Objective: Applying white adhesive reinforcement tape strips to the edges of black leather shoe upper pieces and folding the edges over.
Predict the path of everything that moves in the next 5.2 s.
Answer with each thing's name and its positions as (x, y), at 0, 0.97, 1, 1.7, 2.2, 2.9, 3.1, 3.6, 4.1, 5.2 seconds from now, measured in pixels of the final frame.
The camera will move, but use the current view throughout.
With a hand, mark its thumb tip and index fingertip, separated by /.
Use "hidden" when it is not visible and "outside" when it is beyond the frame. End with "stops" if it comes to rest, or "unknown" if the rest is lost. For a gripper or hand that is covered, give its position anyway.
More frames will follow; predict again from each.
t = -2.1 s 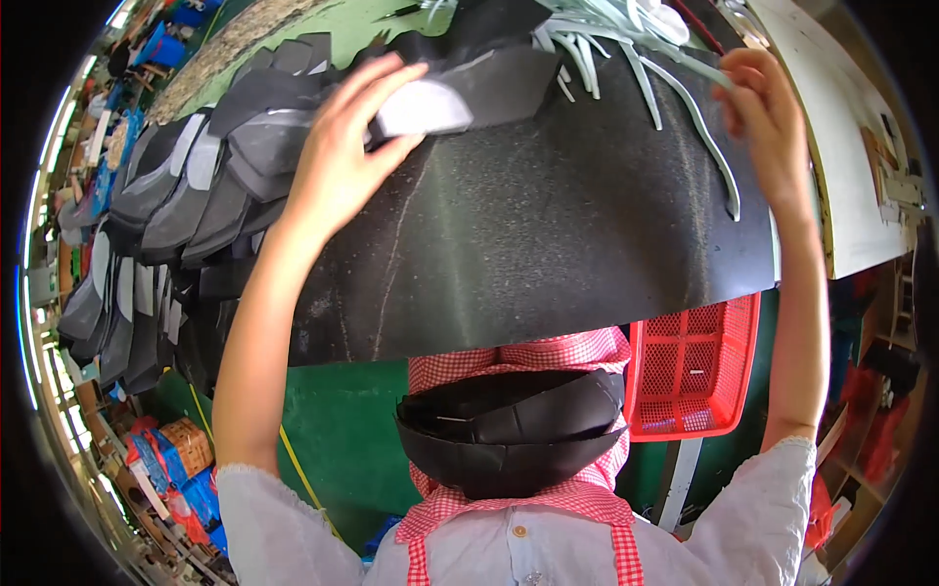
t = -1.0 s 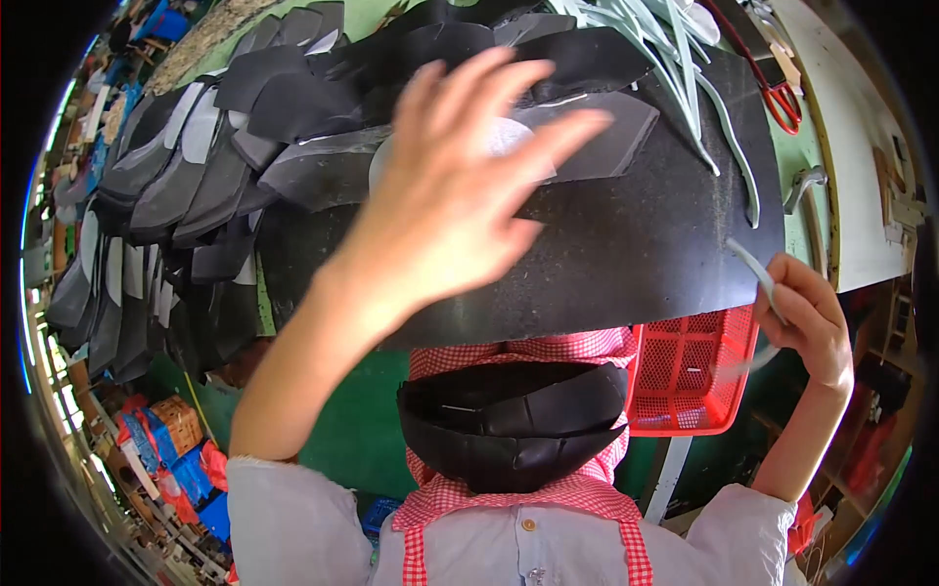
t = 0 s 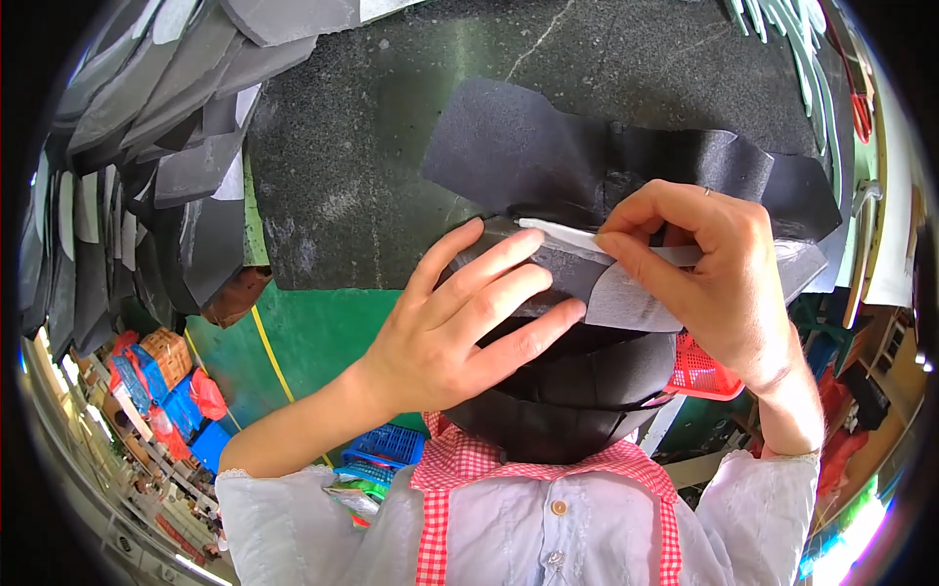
black leather shoe upper with grey lining: (631, 234) (635, 228) (636, 228) (671, 258) (683, 256) (712, 252) (703, 256) (703, 200) (707, 222) (712, 225)
white reinforcement tape strip: (646, 253) (658, 253) (658, 254) (682, 281) (696, 267) (686, 258) (684, 262) hidden hidden hidden
left hand: (517, 326)/(567, 318) (530, 337)/(555, 332) (531, 338)/(556, 332) (570, 336)/(601, 275) (585, 338)/(613, 268) (682, 339)/(724, 310) (673, 355)/(705, 320) (633, 180)/(670, 147) (648, 265)/(675, 206) (442, 95)/(521, 74)
right hand: (617, 245)/(619, 236) (625, 260)/(627, 246) (624, 255)/(626, 243) (686, 288)/(722, 252) (755, 273)/(765, 261) (781, 262)/(797, 246) (757, 268)/(800, 194) (748, 233)/(748, 193) (733, 323)/(730, 255) (622, 262)/(593, 177)

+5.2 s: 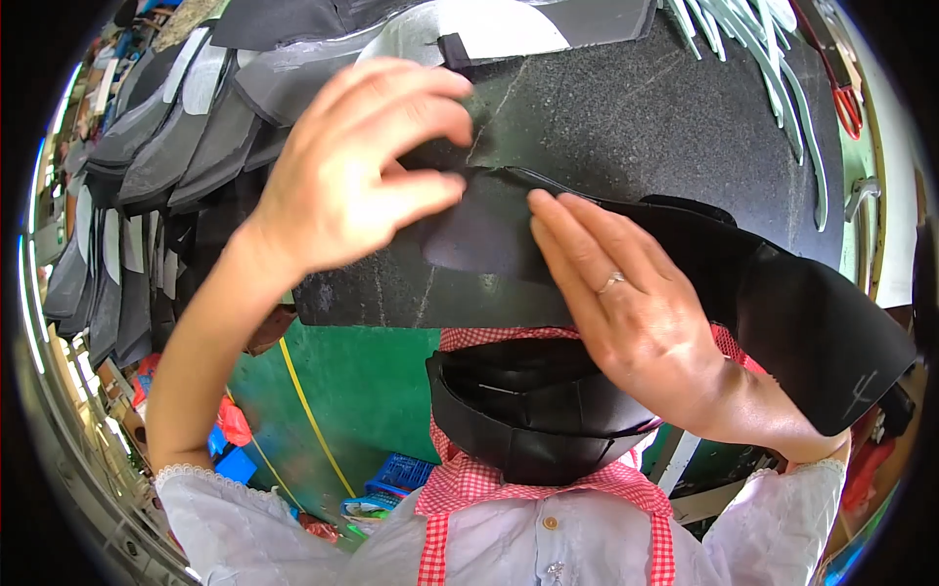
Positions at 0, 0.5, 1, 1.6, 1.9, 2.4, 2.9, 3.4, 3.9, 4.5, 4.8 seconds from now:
black leather shoe upper with grey lining: (668, 256) (662, 251) (625, 220) (633, 227) (639, 229) (629, 239) (629, 255) (642, 251) (625, 250) (572, 423) (567, 414)
left hand: (418, 166)/(477, 143) (598, 388)/(639, 291) (727, 261)/(734, 242) (722, 231)/(720, 213) (719, 235)/(718, 223) (709, 257)/(722, 242) (680, 310)/(717, 272) (594, 288)/(696, 218) (593, 293)/(618, 283) (507, 466)/(512, 430) (464, 116)/(498, 26)
right hand: (589, 299)/(551, 225) (752, 306)/(706, 245) (812, 257)/(790, 236) (752, 294)/(771, 287) (752, 294)/(764, 289) (781, 243)/(818, 203) (794, 310)/(776, 274) (726, 327)/(743, 269) (662, 286)/(662, 266) (778, 203)/(772, 190) (694, 209)/(678, 188)

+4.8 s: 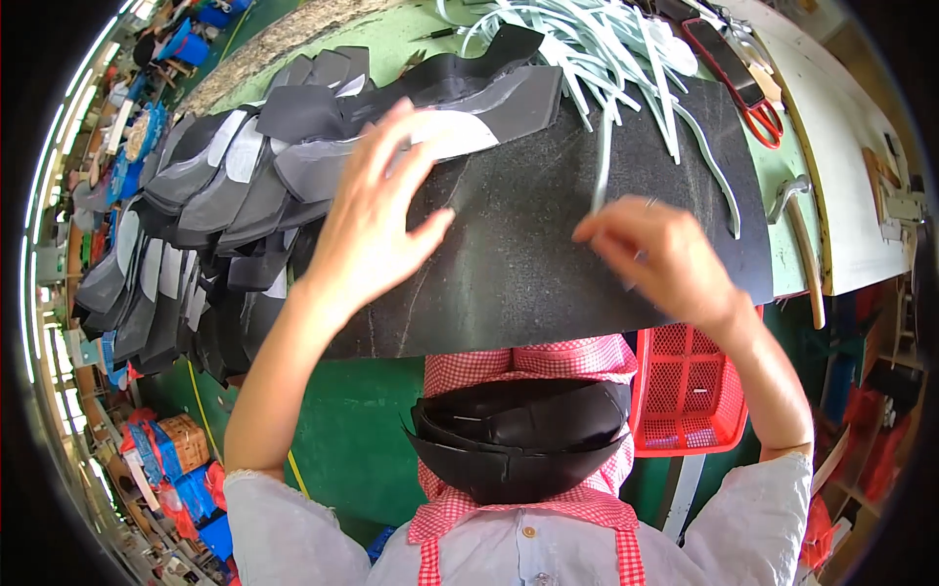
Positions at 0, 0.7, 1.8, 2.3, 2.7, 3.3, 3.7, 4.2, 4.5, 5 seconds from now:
black leather shoe upper with grey lining: (418, 110) (553, 287) (549, 287) (556, 282) (556, 278) (557, 268) (565, 288) (538, 280) (549, 289) (539, 290)
white reinforcement tape strip: (603, 161) (627, 333) (572, 284) (560, 289) (559, 285) (568, 265) hidden hidden hidden hidden
left hand: (434, 199)/(451, 136) (522, 391)/(535, 377) (489, 365)/(492, 313) (572, 359)/(603, 307) (564, 357)/(587, 318) (515, 282)/(537, 243) (517, 331)/(541, 278) (410, 272)/(467, 217) (425, 267)/(450, 243) (376, 257)/(375, 232)
right hand: (605, 246)/(588, 232) (608, 344)/(605, 329) (629, 266)/(631, 251) (664, 268)/(670, 251) (678, 252)/(689, 233) (607, 278)/(590, 244) (605, 350)/(588, 298) (547, 295)/(517, 258) (544, 321)/(492, 266) (528, 328)/(487, 274)

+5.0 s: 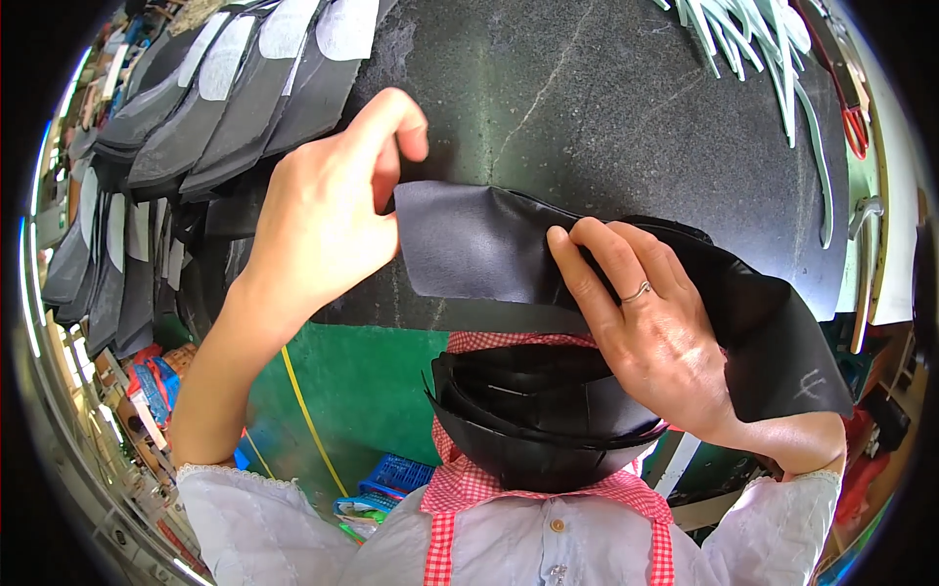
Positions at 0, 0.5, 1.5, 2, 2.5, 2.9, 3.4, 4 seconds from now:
black leather shoe upper with grey lining: (638, 271) (634, 270) (629, 278) (631, 262) (638, 264) (626, 276) (643, 295) (567, 428)
white reinforcement tape strip: (820, 161) (820, 161) (820, 161) (820, 161) (820, 161) (820, 161) (820, 161) (786, 125)
left hand: (406, 194)/(408, 160) (466, 258)/(435, 260) (473, 370)/(479, 265) (719, 312)/(753, 233) (699, 291)/(730, 261) (674, 323)/(706, 278) (624, 352)/(642, 339) (568, 495)/(577, 439)
right hand: (602, 307)/(565, 233) (594, 305)/(553, 239) (683, 339)/(663, 305) (823, 293)/(803, 231) (775, 272)/(769, 251) (747, 329)/(736, 290) (740, 349)/(742, 320) (780, 217)/(773, 191)

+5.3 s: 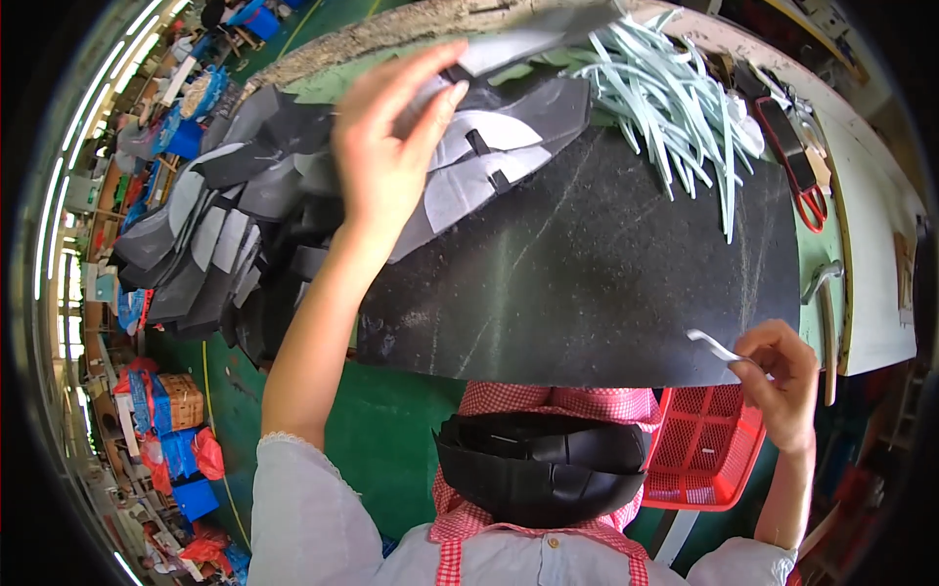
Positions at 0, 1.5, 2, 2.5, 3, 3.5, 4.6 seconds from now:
black leather shoe upper with grey lining: (469, 59) (621, 359) (619, 350) (619, 349) (641, 330) (647, 352) (642, 359)
white reinforcement tape strip: (734, 356) (636, 353) (636, 352) (629, 351) hidden hidden hidden
left hand: (461, 92)/(459, 53) (546, 412)/(561, 364) (622, 407)/(662, 375) (618, 423)/(639, 391) (622, 315)/(637, 306) (519, 321)/(585, 285) (517, 355)/(554, 322)
right hand: (731, 368)/(739, 353) (689, 353)/(697, 339) (724, 347)/(729, 335) (681, 347)/(689, 288) (691, 343)/(679, 320) (619, 398)/(635, 325) (583, 387)/(566, 331)

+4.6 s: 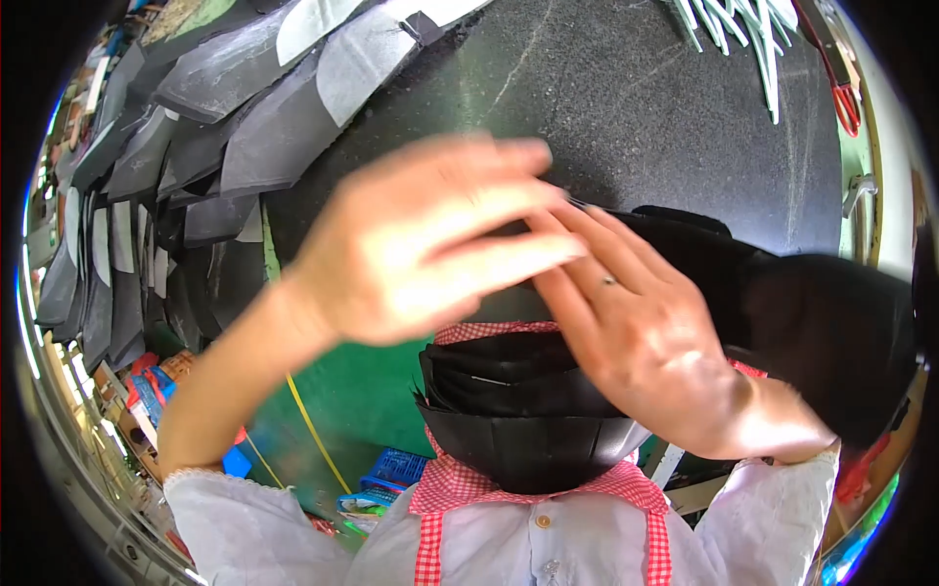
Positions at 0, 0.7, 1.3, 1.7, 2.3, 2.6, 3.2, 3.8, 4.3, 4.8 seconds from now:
black leather shoe upper with grey lining: (660, 271) (627, 230) (620, 236) (633, 254) (629, 221) (637, 224) (571, 388) (543, 396) hidden hidden
black leather shoe upper with grey lining: (308, 18) (308, 18) (308, 18) (308, 18) (308, 18) (308, 18) (308, 18) outside (639, 226) (593, 239)
white reinforcement tape strip: hidden hidden hidden hidden hidden hidden (764, 63) (812, 91) (779, 193) (593, 252)
left hand: (486, 284)/(534, 231) (735, 307)/(756, 240) (696, 289)/(735, 253) (670, 337)/(719, 303) (618, 278)/(654, 262) (622, 288)/(652, 264) (531, 453)/(561, 388) outside (612, 362)/(664, 337) (504, 340)/(550, 323)
right hand: (586, 318)/(553, 242) (823, 280)/(804, 226) (780, 295)/(770, 268) (748, 340)/(756, 299) (686, 310)/(678, 283) (665, 303)/(679, 282) (779, 72)/(770, 49) (821, 82)/(819, 66) (790, 206)/(787, 187) (555, 258)/(566, 246)

